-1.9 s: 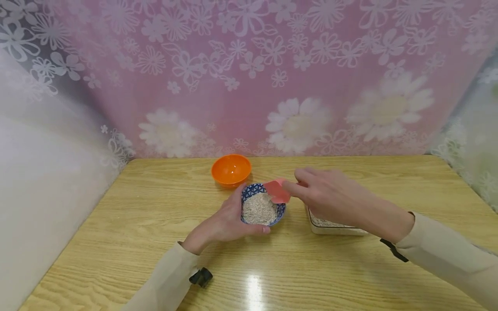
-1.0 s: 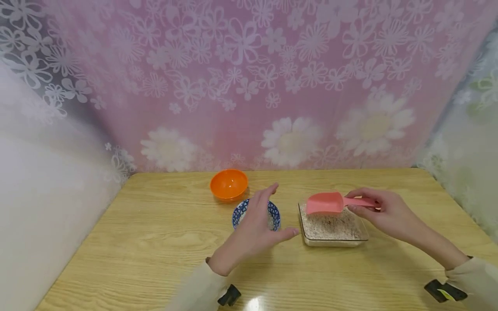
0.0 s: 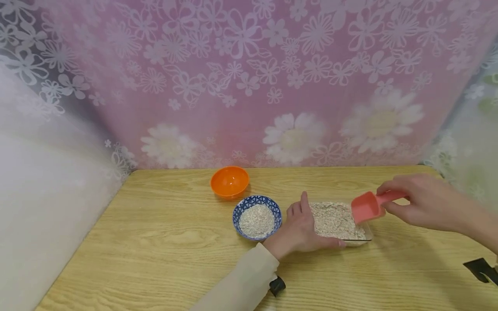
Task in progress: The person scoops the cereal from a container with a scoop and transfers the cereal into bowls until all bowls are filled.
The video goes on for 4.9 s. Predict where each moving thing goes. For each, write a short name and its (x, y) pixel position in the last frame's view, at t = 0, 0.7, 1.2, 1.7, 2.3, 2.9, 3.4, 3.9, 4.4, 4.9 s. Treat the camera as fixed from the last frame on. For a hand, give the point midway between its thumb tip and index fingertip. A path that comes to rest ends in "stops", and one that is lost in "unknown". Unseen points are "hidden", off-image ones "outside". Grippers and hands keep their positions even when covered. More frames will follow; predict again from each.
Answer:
pink plastic scoop: (368, 206) (354, 208) (352, 216) (347, 216) (344, 217) (349, 211) (355, 202) (337, 196) (311, 194) (287, 199)
left hand: (328, 213) (328, 214) (328, 214) (328, 214) (328, 214) (329, 207) (279, 197) (263, 211) stops
right hand: (382, 202) (364, 202) (370, 211) (360, 217) (358, 217) (369, 213) (375, 207) (356, 200) (331, 198) (306, 200)

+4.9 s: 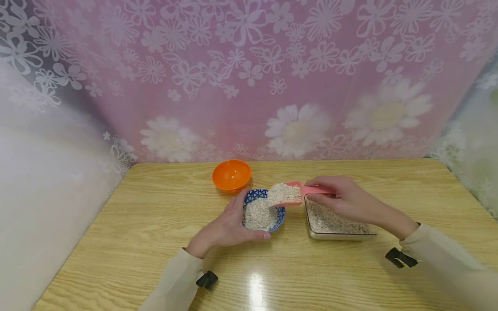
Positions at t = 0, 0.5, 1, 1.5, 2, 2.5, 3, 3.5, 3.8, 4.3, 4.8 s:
pink plastic scoop: (290, 194) (275, 197) (275, 200) (277, 201) (275, 199) (287, 193) (330, 195) (346, 214) (349, 215) stops
right hand: (310, 194) (291, 196) (291, 200) (295, 202) (295, 197) (305, 193) (354, 196) (370, 211) (371, 215) stops

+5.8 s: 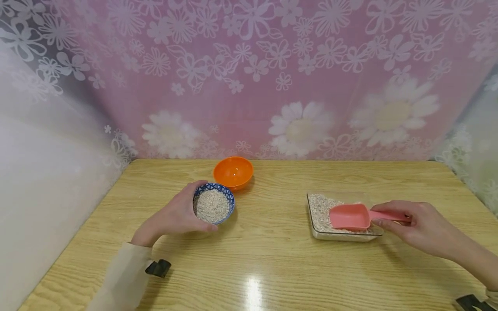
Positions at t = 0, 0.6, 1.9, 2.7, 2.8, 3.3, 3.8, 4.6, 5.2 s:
pink plastic scoop: (354, 217) (354, 216) (354, 217) (354, 217) (354, 217) (354, 217) (354, 217) (368, 205) (373, 204)
blue and white patterned bowl: (212, 204) (193, 188) (181, 180) stops
orange plastic bowl: (233, 173) (233, 173) (233, 173) (236, 174) (239, 176) (262, 200) (267, 212) stops
left hand: (218, 203) (198, 186) (244, 164) (242, 173) (244, 174) (266, 198) (271, 210) (319, 194) (332, 209)
right hand: (377, 217) (377, 217) (377, 217) (376, 218) (376, 218) (376, 217) (377, 218) (389, 203) (385, 202)

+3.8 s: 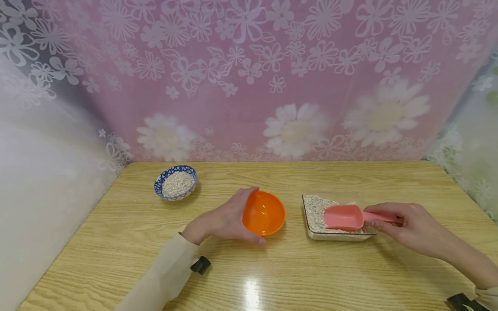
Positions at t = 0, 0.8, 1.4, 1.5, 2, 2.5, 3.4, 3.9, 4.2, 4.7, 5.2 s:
pink plastic scoop: (349, 217) (362, 204) (367, 204) (367, 205) (356, 205) (348, 210) (340, 213) (349, 209) (355, 204) (363, 195) (349, 189)
left hand: (266, 211) (313, 195) (327, 209) (328, 209) (329, 208) (329, 208) (329, 208) (331, 208) (324, 198) (266, 206) (272, 208)
right hand: (370, 217) (382, 202) (378, 201) (378, 201) (368, 200) (365, 208) (357, 211) (371, 207) (378, 204) (385, 198) (372, 192)

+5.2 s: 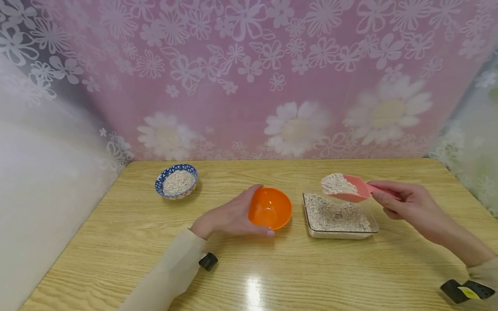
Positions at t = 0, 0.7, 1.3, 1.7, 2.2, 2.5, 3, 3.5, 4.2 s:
pink plastic scoop: (350, 187) (314, 190) (291, 195) (287, 197) (288, 198) (292, 193) (313, 193) (334, 199) (352, 208)
orange plastic bowl: (269, 209) (275, 208) (276, 208) (275, 208) (275, 208) (270, 208) (258, 208) stops
left hand: (272, 206) (278, 205) (278, 205) (278, 205) (278, 205) (274, 205) (262, 202) (278, 189) (323, 201)
right hand: (373, 190) (339, 187) (310, 192) (302, 194) (306, 197) (309, 194) (337, 192) (358, 197) (373, 204)

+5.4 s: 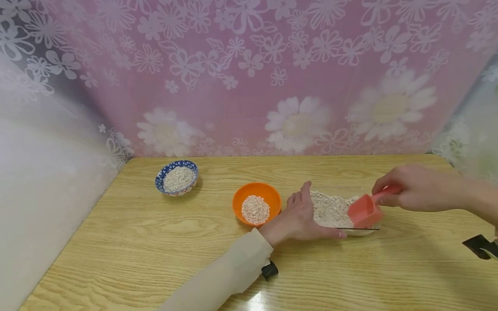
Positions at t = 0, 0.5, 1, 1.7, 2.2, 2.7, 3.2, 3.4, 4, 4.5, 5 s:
pink plastic scoop: (366, 210) (354, 211) (345, 210) (353, 205) (368, 191) (367, 182) (351, 178) (339, 178) (308, 185) (288, 189) (286, 184)
orange plastic bowl: (257, 204) (257, 204) (257, 204) (257, 204) (257, 204) (257, 205) (262, 204) (267, 204) stops
left hand: (332, 204) (332, 204) (332, 204) (333, 202) (294, 186) (257, 201) (265, 200) (269, 200) stops
right hand: (375, 202) (372, 207) (362, 207) (377, 201) (392, 195) (392, 188) (375, 182) (364, 181) (332, 184) (309, 187) (302, 181)

